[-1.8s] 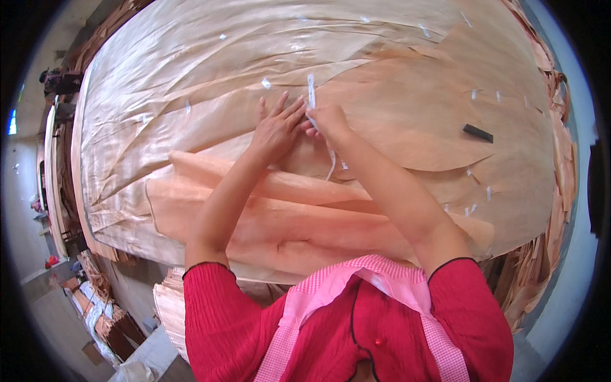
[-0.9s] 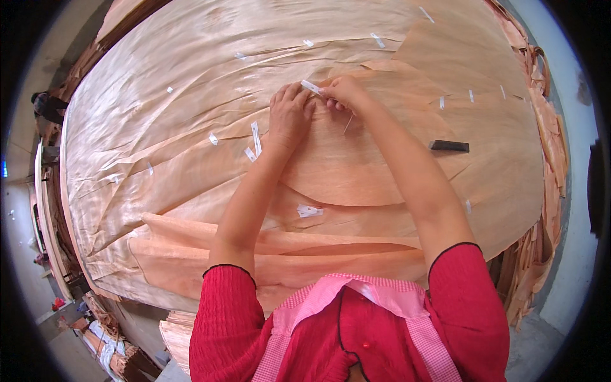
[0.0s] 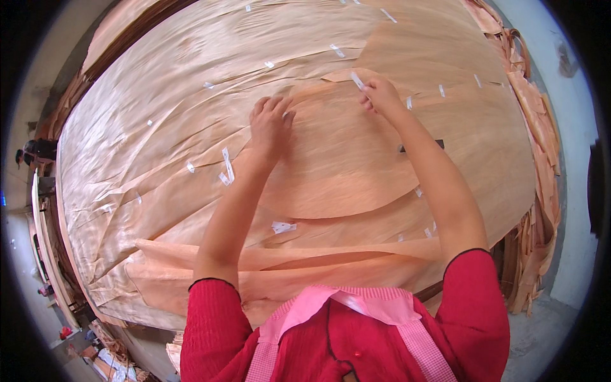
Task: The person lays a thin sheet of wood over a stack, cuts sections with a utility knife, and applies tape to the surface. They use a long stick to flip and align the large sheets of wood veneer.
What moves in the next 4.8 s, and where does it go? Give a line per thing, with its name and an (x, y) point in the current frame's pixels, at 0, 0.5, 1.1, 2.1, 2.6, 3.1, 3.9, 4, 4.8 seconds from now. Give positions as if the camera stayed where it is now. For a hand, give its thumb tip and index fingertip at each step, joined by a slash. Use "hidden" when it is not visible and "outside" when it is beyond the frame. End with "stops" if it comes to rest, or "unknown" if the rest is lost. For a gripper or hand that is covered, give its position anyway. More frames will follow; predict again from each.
black utility knife: (437, 144) (437, 144) (437, 144) (437, 144) (437, 144) (437, 144) (437, 144) (437, 144) (414, 160)
short white tape strip: (361, 86) (333, 79) (338, 87) (381, 82) (352, 59) (352, 68) (353, 70) hidden hidden
folded orange veneer piece: (291, 271) (291, 271) (291, 271) (291, 271) (291, 271) (291, 271) (291, 271) (291, 271) (282, 262)
left hand: (295, 114)/(292, 101) (316, 90)/(311, 78) (317, 88)/(320, 74) (339, 100)/(335, 86) (356, 89)/(352, 79) (348, 73)/(346, 63) (349, 75)/(349, 61) (353, 77)/(355, 67) (199, 266)/(197, 246)
right hand: (362, 88)/(360, 92) (333, 77)/(332, 80) (335, 84)/(334, 89) (384, 80)/(383, 84) (359, 64)/(357, 68) (355, 66)/(354, 71) (356, 69)/(360, 75) (361, 68)/(366, 73) (425, 137)/(420, 126)

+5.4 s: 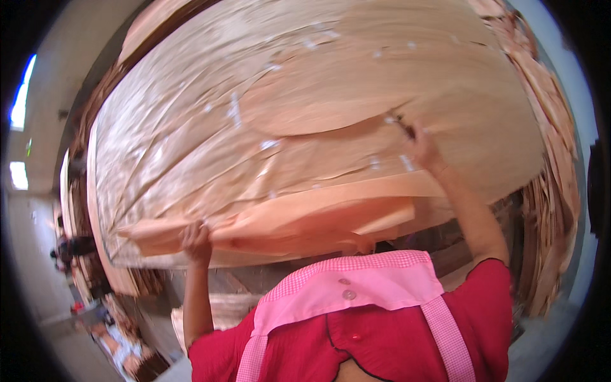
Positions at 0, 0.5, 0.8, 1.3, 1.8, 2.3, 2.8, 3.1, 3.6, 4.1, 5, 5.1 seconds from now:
black utility knife: (406, 128) (580, 221) (582, 225) (582, 189) (584, 165) (552, 101) (500, 18) outside (478, 13) (481, 12) (489, 6) (487, 3)
long white tape strip: hidden hidden hidden hidden hidden hidden hidden hidden (478, 40) (478, 35) (479, 7) (481, 15)
folded orange veneer piece: (286, 224) (481, 158) (539, 180) (566, 175) (571, 126) (571, 126) hidden hidden hidden hidden hidden hidden
left hand: (204, 230)/(204, 230) (562, 158)/(563, 150) (575, 190)/(580, 190) (556, 175)/(560, 173) (543, 140)/(543, 133) (507, 52)/(502, 48) (483, 28)/(477, 26) (466, 23)/(465, 24) (472, 36)/(471, 39) (472, 31)/(471, 33) (486, 19)/(484, 20) (482, 17)/(481, 18)
right hand: (408, 135)/(409, 130) (549, 207)/(542, 176) (560, 218)/(555, 201) (571, 197)/(574, 191) (580, 174)/(582, 169) (548, 111)/(546, 109) (493, 29)/(490, 27) (465, 9)/(460, 8) (475, 25)/(472, 27) (476, 23)/(474, 26) (482, 13)/(480, 14) (483, 15)/(482, 16)

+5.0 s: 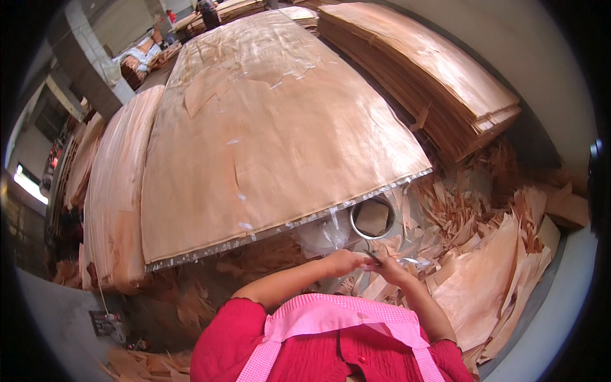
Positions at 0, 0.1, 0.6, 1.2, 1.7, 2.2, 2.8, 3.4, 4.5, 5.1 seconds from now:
black utility knife: (373, 258) (375, 252) (396, 218) (387, 224) (171, 305) (141, 282) (118, 217) (140, 148) (193, 109) (195, 130)
long white tape strip: (391, 260) (367, 258) (376, 222) (234, 304) (164, 313) (121, 317) (113, 219) (132, 156) (170, 127) (176, 137)
left hand: (360, 265)/(359, 263) (359, 256)/(359, 256) (365, 219)/(363, 221) (208, 312)/(208, 310) (154, 312)/(152, 311) (100, 329)/(100, 329) (110, 215)/(109, 211) (142, 128)/(145, 124) (187, 106)/(193, 102) (194, 124)/(200, 122)
right hand: (375, 262)/(373, 259) (370, 264)/(368, 262) (385, 223)/(385, 217) (379, 222)/(380, 219) (171, 314)/(171, 312) (139, 280)/(142, 279) (114, 220)/(115, 222) (139, 147)/(141, 149) (188, 112)/(189, 115) (198, 125)/(196, 126)

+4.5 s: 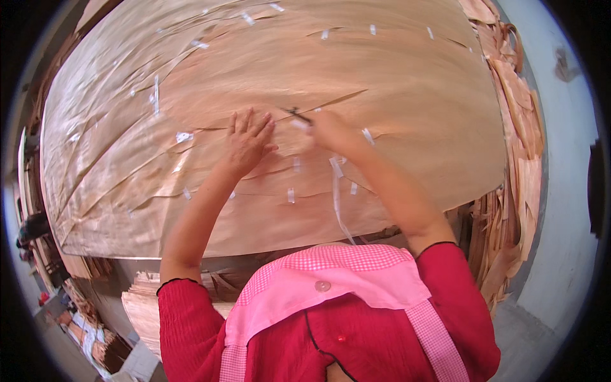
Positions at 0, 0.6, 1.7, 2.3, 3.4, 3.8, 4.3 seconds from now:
black utility knife: (300, 117) (381, 97) (352, 35) (369, 100) (301, 129) (228, 127) (445, 175)
long white tape strip: (336, 181) (367, 159) (354, 89) (367, 116) (309, 152) (242, 167) (432, 194)
left hand: (273, 146)/(271, 123) (358, 104)/(361, 89) (330, 42)/(338, 32) (309, 117)/(315, 99) (230, 137)/(217, 114) (213, 151)/(212, 129) (301, 200)/(304, 185)
right hand: (307, 131)/(312, 132) (365, 96)/(363, 102) (337, 37)/(335, 42) (358, 104)/(358, 113) (285, 134)/(285, 139) (214, 133)/(214, 139) (436, 171)/(432, 173)

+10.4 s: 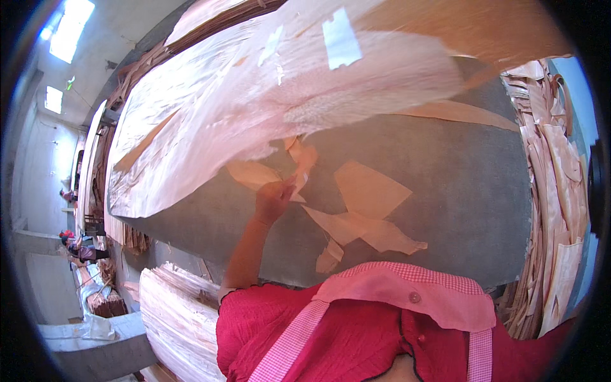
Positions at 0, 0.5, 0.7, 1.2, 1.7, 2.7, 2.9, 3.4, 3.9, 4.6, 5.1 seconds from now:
black utility knife: hidden hidden (545, 273) (527, 260) (546, 238) (547, 174) (543, 147) (527, 113) (504, 109) (515, 127) (514, 277)
long white tape strip: hidden hidden hidden (532, 286) (552, 257) (548, 179) (542, 152) (533, 124) (515, 119) hidden hidden
large taped veneer sheet: hidden (313, 111) (328, 128) (330, 126) (343, 137) stops
bunch of veneer scraps: (329, 201) (334, 244) (357, 296) (345, 304) hidden hidden hidden hidden hidden hidden hidden
left hand: (289, 181)/(287, 171) (344, 268)/(338, 251) (399, 305)/(395, 279) (411, 282)/(405, 275) (486, 277)/(481, 272) (547, 174)/(545, 175) (543, 150)/(541, 151) (531, 116)/(530, 118) (510, 114)/(506, 112) (533, 179)/(530, 179) (525, 291)/(519, 296)

